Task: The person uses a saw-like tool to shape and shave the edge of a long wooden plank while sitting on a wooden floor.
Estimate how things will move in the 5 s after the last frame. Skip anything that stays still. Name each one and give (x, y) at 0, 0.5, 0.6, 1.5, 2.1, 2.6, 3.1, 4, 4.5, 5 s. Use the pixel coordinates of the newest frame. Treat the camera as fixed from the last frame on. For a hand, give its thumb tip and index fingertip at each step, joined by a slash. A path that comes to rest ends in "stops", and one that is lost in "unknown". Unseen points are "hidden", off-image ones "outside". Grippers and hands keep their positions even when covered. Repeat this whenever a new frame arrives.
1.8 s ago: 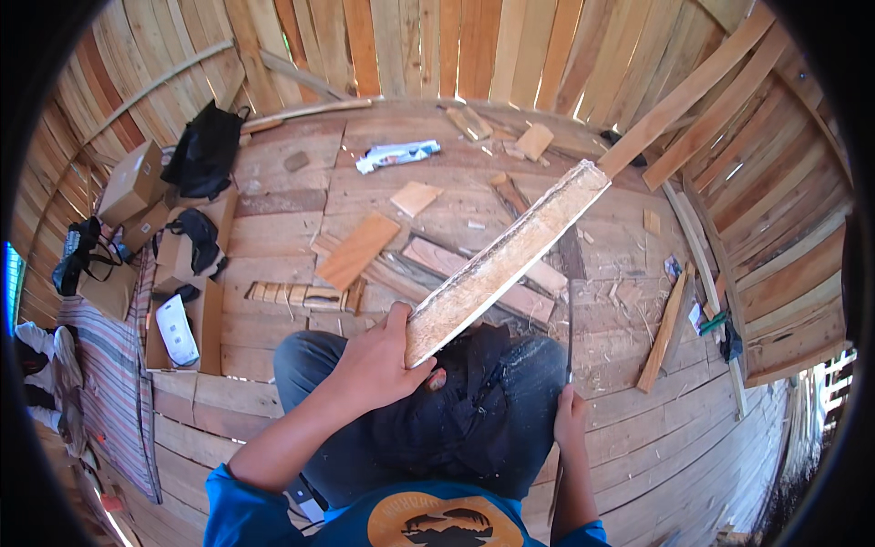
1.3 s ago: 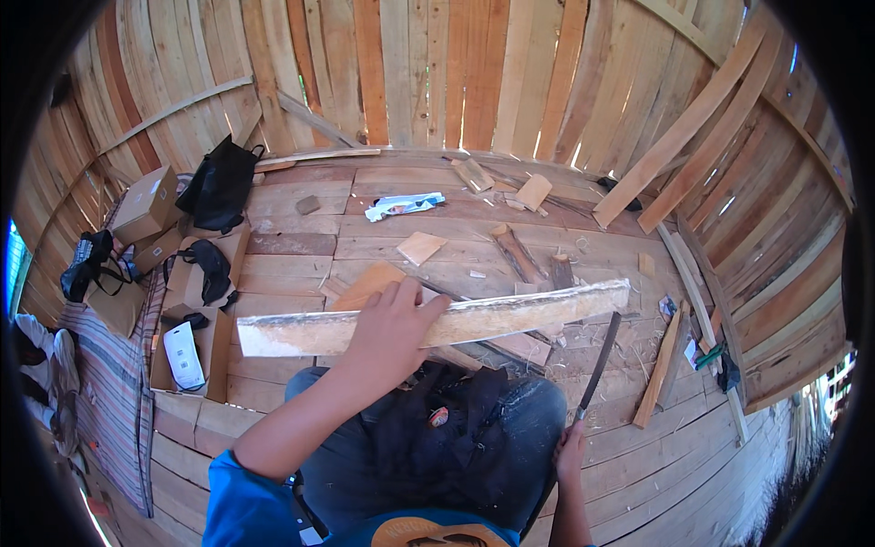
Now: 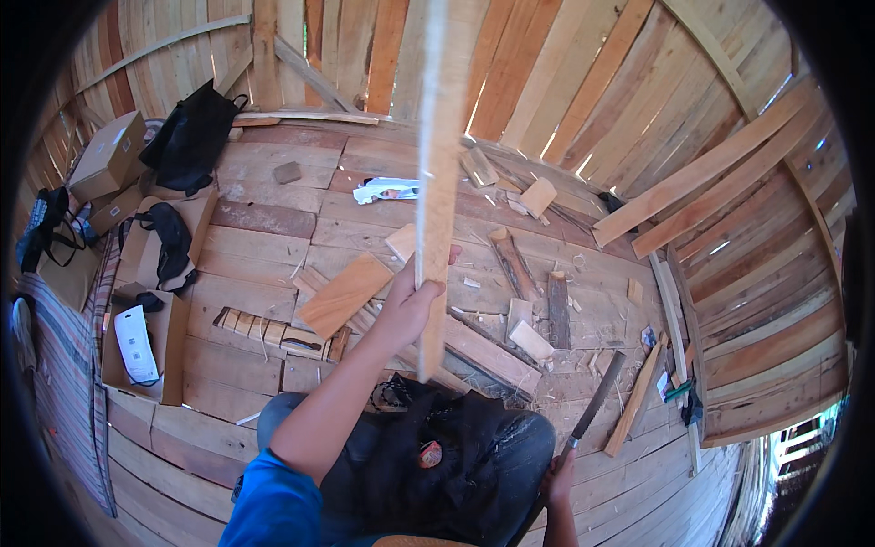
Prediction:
long bark-edged wooden plank: (440, 178) (386, 267) (385, 289) (452, 378) (441, 369) (441, 379) (436, 465) (452, 499) (472, 487) (488, 479)
long-handled hand saw: (578, 429) (579, 429) (577, 427) (573, 430) (574, 431) (569, 443) (550, 443) (532, 447) (531, 440) (521, 482)
left hand: (444, 285)/(450, 247) (422, 269)/(423, 242) (439, 289)/(442, 263) (475, 385)/(494, 374) (500, 379)/(513, 366) (502, 415)/(510, 388) (478, 475)/(497, 457) (463, 536)/(464, 497) (401, 534)/(395, 498) (426, 515)/(425, 501)
right hand: (576, 448)/(554, 468) (575, 447)/(555, 469) (574, 447)/(554, 468) (570, 447)/(551, 468) (571, 447)/(551, 469) (555, 454)/(546, 465) (532, 459)/(535, 461) (517, 463)/(516, 477) (517, 461)/(519, 478) (526, 498)/(531, 490)

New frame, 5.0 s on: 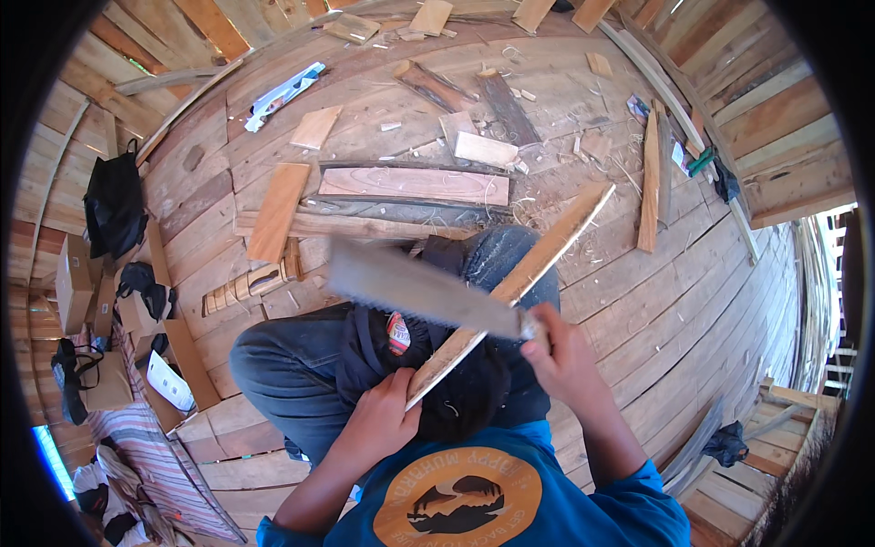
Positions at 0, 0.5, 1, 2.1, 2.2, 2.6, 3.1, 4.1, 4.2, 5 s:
long bark-edged wooden plank: (479, 328) (489, 327) (481, 330) (441, 288) (450, 299) (442, 290) (441, 264) (434, 263) (429, 266) (425, 257)
long-handled hand saw: (506, 321) (478, 354) (502, 330) (531, 275) (530, 275) (538, 274) (540, 271) (540, 271) (541, 273) (392, 324)
left hand: (420, 398)/(414, 381) (438, 402)/(429, 388) (433, 397)/(423, 390) (397, 362)/(386, 331) (400, 372)/(394, 340) (390, 358)/(377, 329) (383, 333)/(381, 296) (372, 336)/(368, 298) (368, 329)/(364, 291) (378, 342)/(381, 311)
right hand: (514, 344)/(530, 328) (503, 366)/(538, 361) (524, 344)/(554, 345) (537, 292)/(538, 314) (538, 291)/(539, 314) (541, 293)/(538, 315) (541, 290)/(538, 313) (542, 291)/(539, 314) (540, 294)/(538, 315) (441, 361)/(429, 328)

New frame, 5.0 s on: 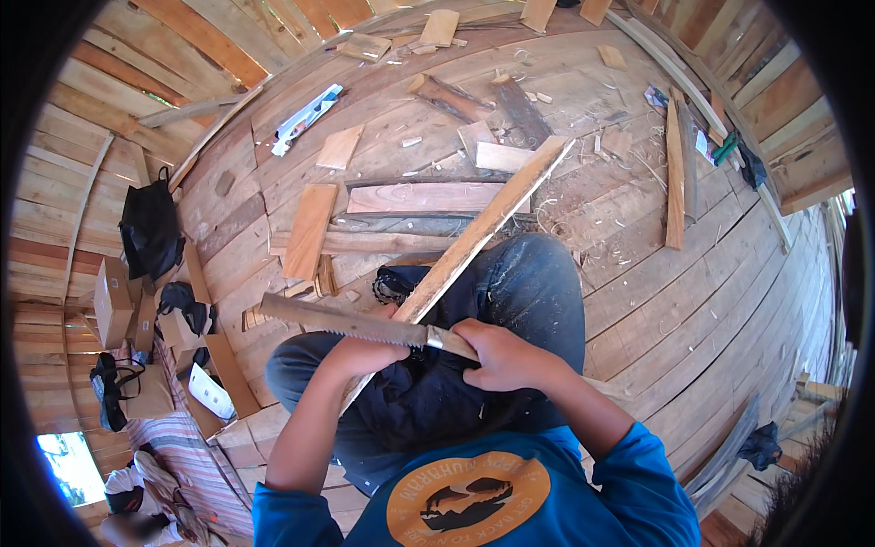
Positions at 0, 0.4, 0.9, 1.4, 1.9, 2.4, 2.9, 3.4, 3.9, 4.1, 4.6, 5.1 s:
long bark-edged wooden plank: (448, 269) (446, 288) (411, 253) (371, 242) (377, 254) (409, 240) (484, 342) (491, 327) (486, 317) (488, 307) (491, 298) (493, 298)
long-handled hand saw: (417, 335) (412, 339) (417, 317) (399, 341) (416, 294) (426, 257) (508, 304) (562, 303) (566, 304) (559, 301) (548, 307) (546, 289)
left hand: (406, 352)/(409, 322) (400, 370)/(407, 347) (391, 354)/(392, 321) (380, 325)/(374, 302) (383, 338)/(381, 307) (406, 340)/(400, 299) (457, 390)/(435, 352) (457, 382)/(432, 350) (464, 372)/(435, 345) (469, 361)/(439, 338) (473, 346)/(439, 330) (470, 347)/(443, 327)
right hand: (465, 369)/(453, 338) (454, 368)/(459, 350) (448, 356)/(451, 335) (442, 379)/(439, 359) (442, 333)/(456, 317) (451, 309)/(449, 304) (514, 337)/(516, 323) (553, 328)/(564, 325) (556, 332)/(564, 325) (559, 342)/(566, 327) (555, 333)/(569, 324) (564, 304)/(585, 314)

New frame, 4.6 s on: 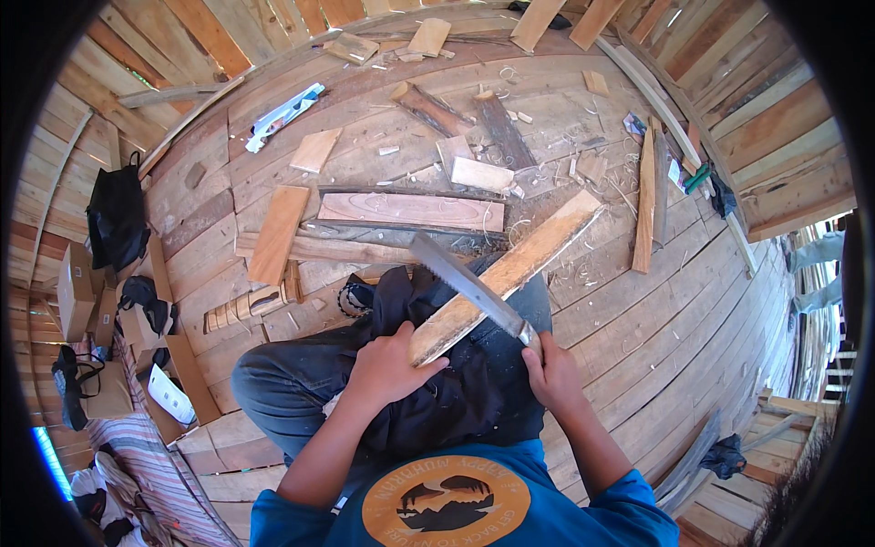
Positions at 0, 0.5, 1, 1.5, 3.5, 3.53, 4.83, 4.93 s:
long bark-edged wooden plank: (462, 315) (464, 315) (465, 310) (464, 313) (467, 301) stops
long-handled hand saw: (517, 325) (516, 307) (528, 289) (519, 298) (533, 264) (530, 264) (516, 269) (530, 256)
right hand: (524, 351)/(537, 343) (533, 323)/(553, 332) (539, 308)/(559, 320) (541, 305)/(562, 317) (540, 285)/(563, 297) (538, 287)/(562, 299) (537, 279)/(563, 290) (539, 275)/(566, 286)

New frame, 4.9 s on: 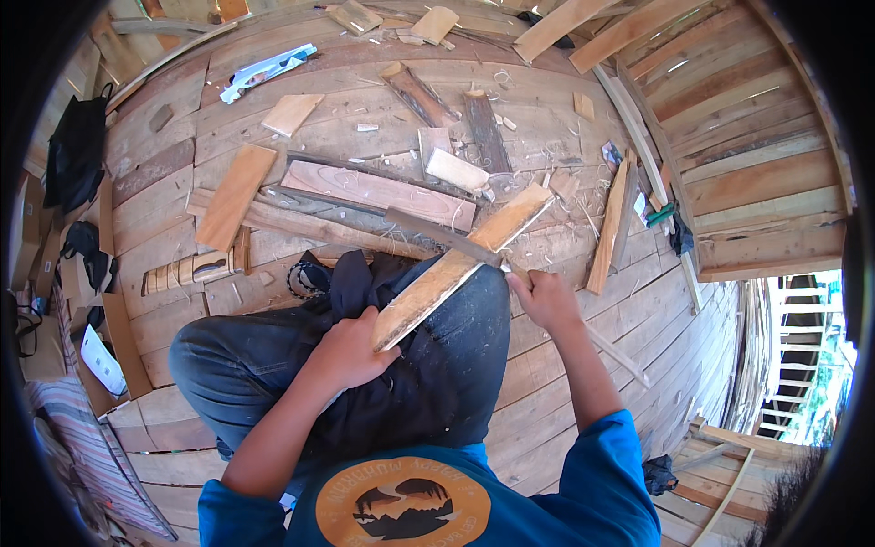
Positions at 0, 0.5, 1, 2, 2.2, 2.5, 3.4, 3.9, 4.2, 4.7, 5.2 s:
long bark-edged wooden plank: (427, 291) (421, 296) (422, 291) (424, 287) (426, 287) (425, 286) (422, 290) (413, 282) (381, 235) (423, 299) (428, 302)
long-handled hand saw: (495, 261) (481, 268) (487, 257) (488, 252) (496, 253) (502, 251) (523, 242) (536, 255) (513, 256) (510, 280) (571, 250)
left hand: (394, 353)/(371, 331) (392, 355)/(370, 332) (392, 353)/(370, 331) (394, 354)/(373, 329) (393, 352)/(374, 328) (394, 355)/(374, 330) (393, 354)/(375, 329) (395, 343)/(375, 321) (364, 326)/(352, 291) (395, 358)/(379, 327) (395, 359)/(379, 329)
right hand: (502, 282)/(525, 296) (505, 276)/(526, 293) (500, 277)/(521, 292) (500, 269)/(525, 286) (503, 271)/(527, 285) (513, 271)/(534, 284) (531, 254)/(548, 273) (535, 272)/(523, 301) (498, 280)/(493, 304) (500, 309)/(506, 307) (553, 280)/(564, 287)

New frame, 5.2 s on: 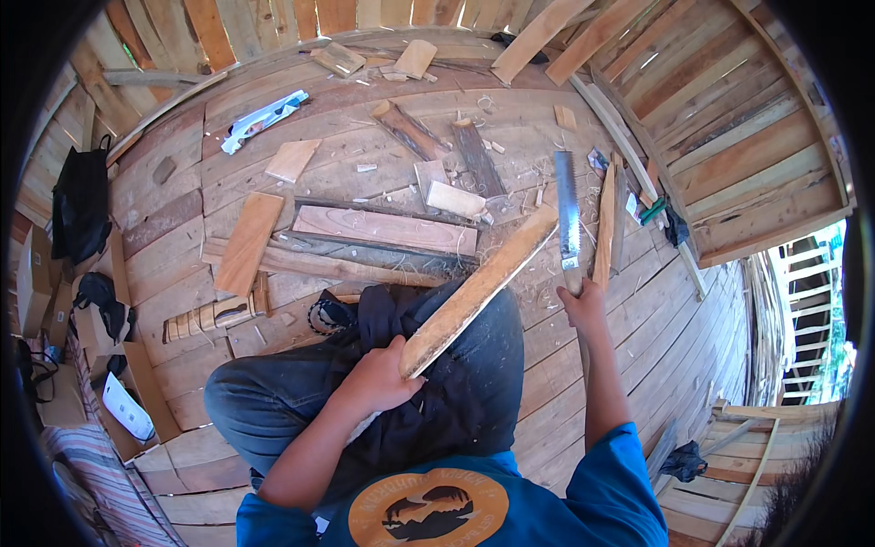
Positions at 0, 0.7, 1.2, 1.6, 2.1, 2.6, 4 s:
long-handled hand saw: (570, 260) (527, 274) (540, 264) (517, 267) (518, 260) (514, 257) (564, 225)
right hand: (557, 290)/(568, 295) (534, 303)/(545, 294) (542, 289)/(555, 300) (528, 288)/(542, 305) (527, 281)/(543, 300) (532, 267)/(548, 286) (563, 240)/(572, 263)

